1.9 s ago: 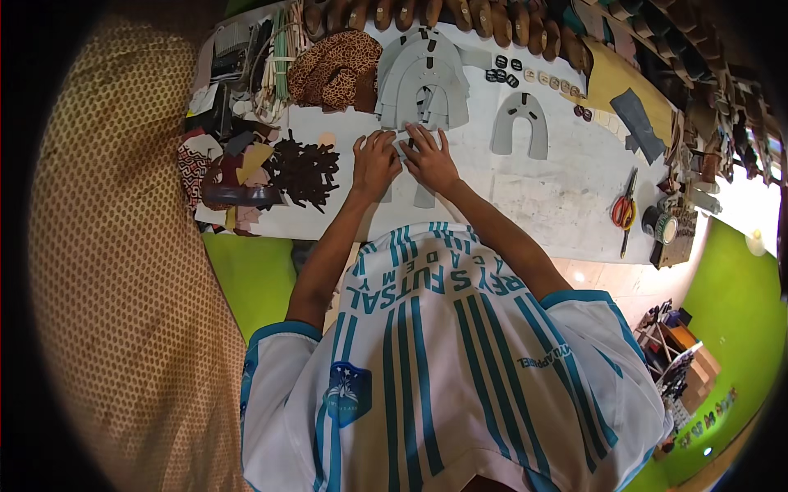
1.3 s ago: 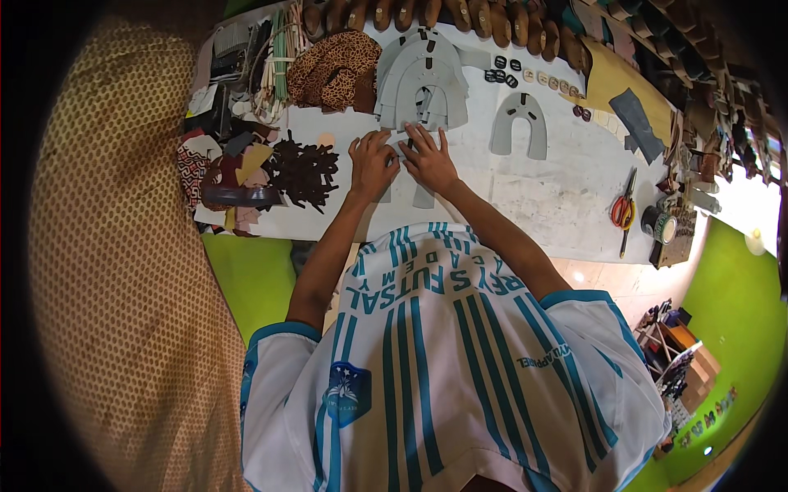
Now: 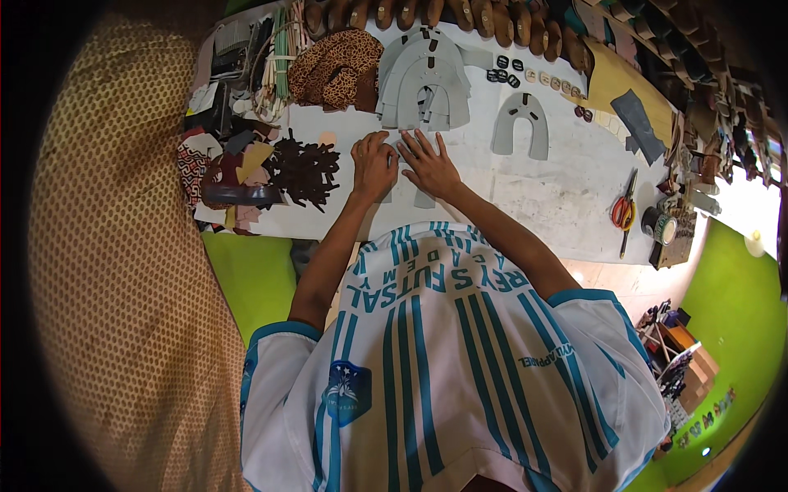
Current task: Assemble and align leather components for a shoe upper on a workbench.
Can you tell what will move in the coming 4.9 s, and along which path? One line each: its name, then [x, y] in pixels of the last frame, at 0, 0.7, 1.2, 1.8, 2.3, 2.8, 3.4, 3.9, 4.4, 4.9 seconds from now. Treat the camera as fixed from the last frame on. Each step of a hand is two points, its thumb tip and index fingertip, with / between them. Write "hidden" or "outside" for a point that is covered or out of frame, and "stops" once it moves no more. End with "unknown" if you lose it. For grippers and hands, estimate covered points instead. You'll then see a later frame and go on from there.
gray U-shaped leather upper: [405, 171] [405, 171] [405, 171] [405, 171] [405, 171] [405, 171] [408, 164] [410, 175] [445, 197] [521, 195]

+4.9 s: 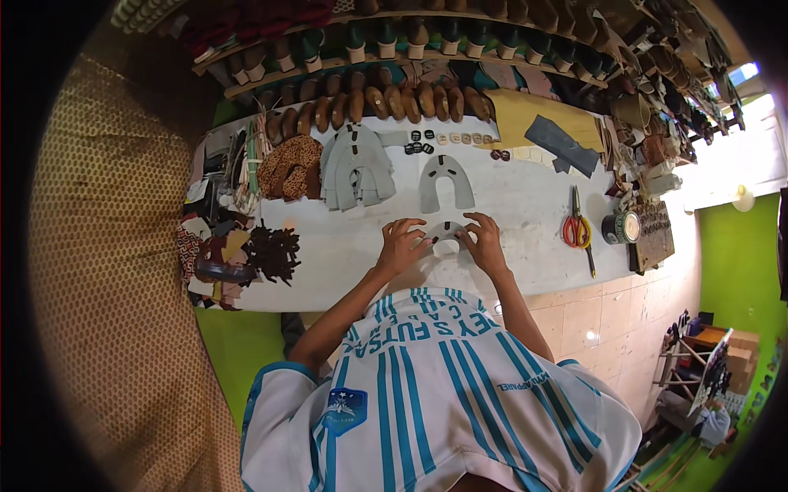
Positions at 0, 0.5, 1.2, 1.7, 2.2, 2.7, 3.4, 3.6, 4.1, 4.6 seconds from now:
gray U-shaped leather upper: [445, 236] [444, 186] [444, 174] stops
left hand: [428, 244]/[424, 241] [425, 188]/[420, 187] [430, 176]/[425, 168] [428, 173]/[425, 167] [430, 174]/[426, 167] [430, 170]/[427, 166] [437, 191]/[436, 170] [437, 190]/[435, 168] [439, 196]/[441, 171] [385, 176]/[374, 158]
right hand: [459, 237]/[462, 233] [457, 183]/[461, 181] [455, 174]/[459, 173] [454, 174]/[458, 171] [452, 176]/[456, 172] [456, 174]/[459, 171] [443, 196]/[443, 170] unknown

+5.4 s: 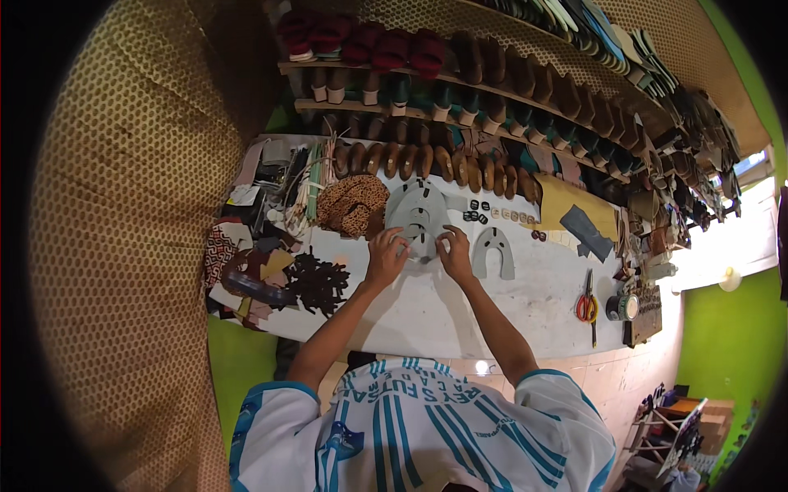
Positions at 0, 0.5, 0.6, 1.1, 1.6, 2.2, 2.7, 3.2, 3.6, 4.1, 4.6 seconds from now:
gray U-shaped leather upper: [420, 245] [395, 320] [395, 311] [408, 287] stops
left hand: [408, 251]/[404, 247] [377, 314]/[373, 308] [378, 303]/[374, 297] [395, 277]/[393, 261] [406, 306]/[403, 277] [392, 329]/[390, 297] [388, 339]/[395, 300] [387, 339]/[398, 302] [385, 335]/[396, 302] [352, 288]/[355, 281] [318, 287]/[317, 281]
right hand: [437, 245]/[441, 239] [418, 319]/[421, 317] [416, 308]/[420, 307] [422, 280]/[429, 265] [406, 306]/[416, 279] [396, 327]/[396, 300] [395, 331]/[402, 300] [396, 332]/[402, 300] [393, 331]/[403, 299] [377, 317]/[380, 290] [342, 301]/[332, 281]

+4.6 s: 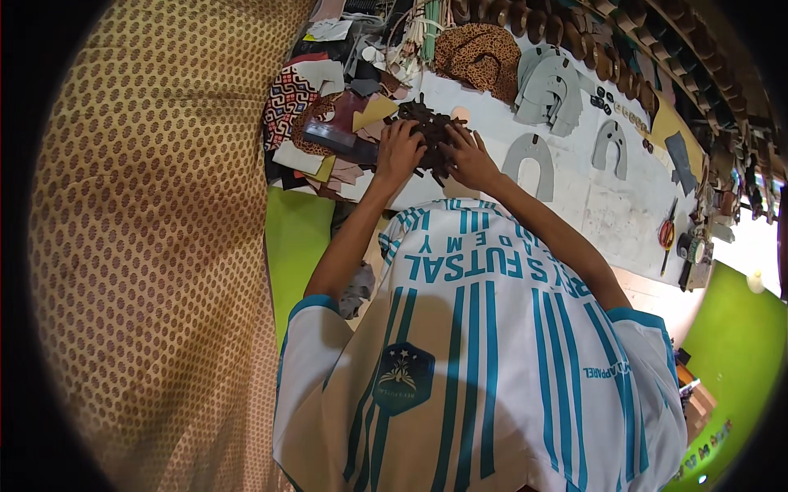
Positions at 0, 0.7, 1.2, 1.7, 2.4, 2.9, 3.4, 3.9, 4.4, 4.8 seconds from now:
small dark brown leather strip: hidden hidden hidden hidden hidden hidden [434, 142] [442, 145] [457, 149] [481, 168]
left hand: [422, 147]/[420, 139] [415, 151]/[415, 134] [422, 143]/[420, 131] [415, 137]/[415, 125] [405, 146]/[408, 138] [417, 160]/[420, 150] [427, 144]/[423, 141] [437, 148]/[433, 142] [454, 144]/[450, 142] [482, 163]/[475, 160]
right hand: [449, 166]/[440, 141] [444, 162]/[434, 132] [449, 162]/[440, 142] [451, 166]/[436, 148] [450, 171]/[431, 154] [452, 169]/[435, 154] [445, 147]/[443, 138] [445, 144]/[447, 142] [457, 149]/[457, 150] [484, 172]/[485, 170]

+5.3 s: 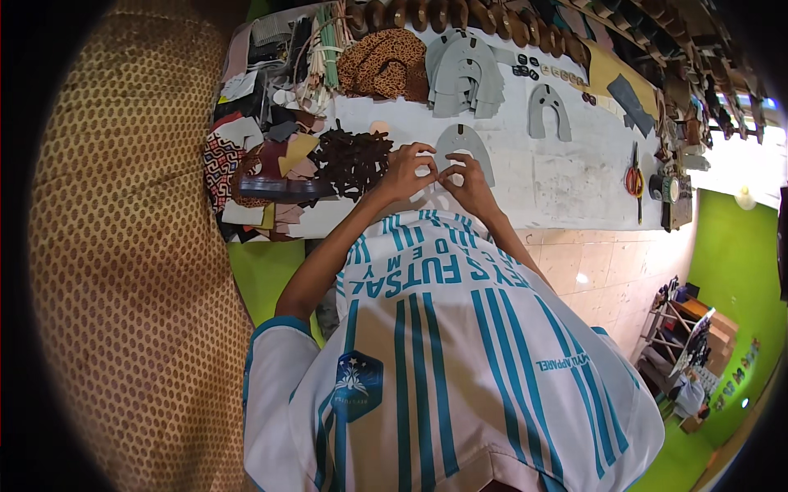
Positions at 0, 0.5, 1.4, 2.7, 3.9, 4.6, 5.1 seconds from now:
small dark brown leather strip: [438, 176] [473, 153] [468, 147] stops
left hand: [436, 179]/[431, 176] [452, 163]/[462, 139] [457, 150]/[463, 139] stops
right hand: [442, 184]/[442, 181] [472, 156]/[474, 153] [469, 154]/[471, 148] [469, 149]/[470, 145] [471, 149]/[472, 144] [468, 148]/[468, 142] [472, 153]/[474, 147]

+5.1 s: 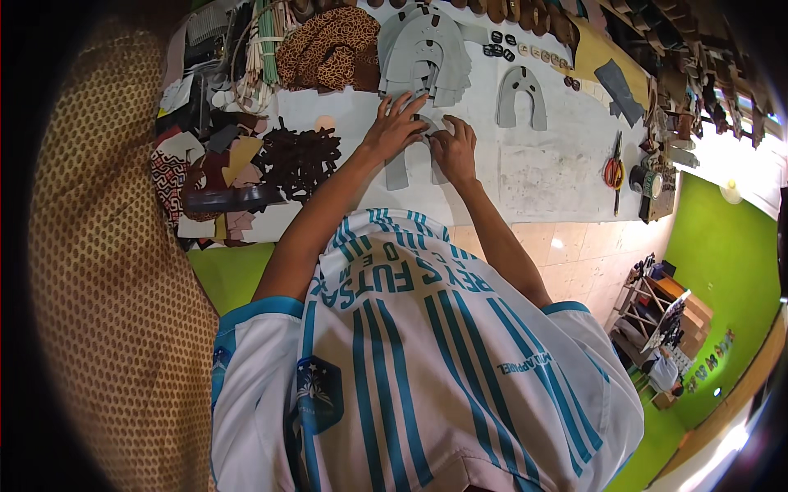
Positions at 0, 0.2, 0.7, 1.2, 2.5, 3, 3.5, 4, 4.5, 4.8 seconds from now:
left hand: [419, 140]/[424, 127] [420, 139]/[425, 126] [419, 139]/[422, 127] [419, 140]/[422, 129] [414, 155]/[424, 131] [415, 156]/[425, 127] [414, 157]/[423, 129] [411, 155]/[422, 128] [414, 152]/[421, 128] [317, 146]/[312, 137]
right hand: [432, 141]/[434, 135] [432, 141]/[434, 134] [432, 138]/[434, 134] [433, 138]/[435, 134] [438, 145]/[438, 127] [439, 156]/[437, 130] [434, 154]/[427, 128] [441, 154]/[428, 128] [430, 149]/[422, 123] [375, 147]/[359, 124]

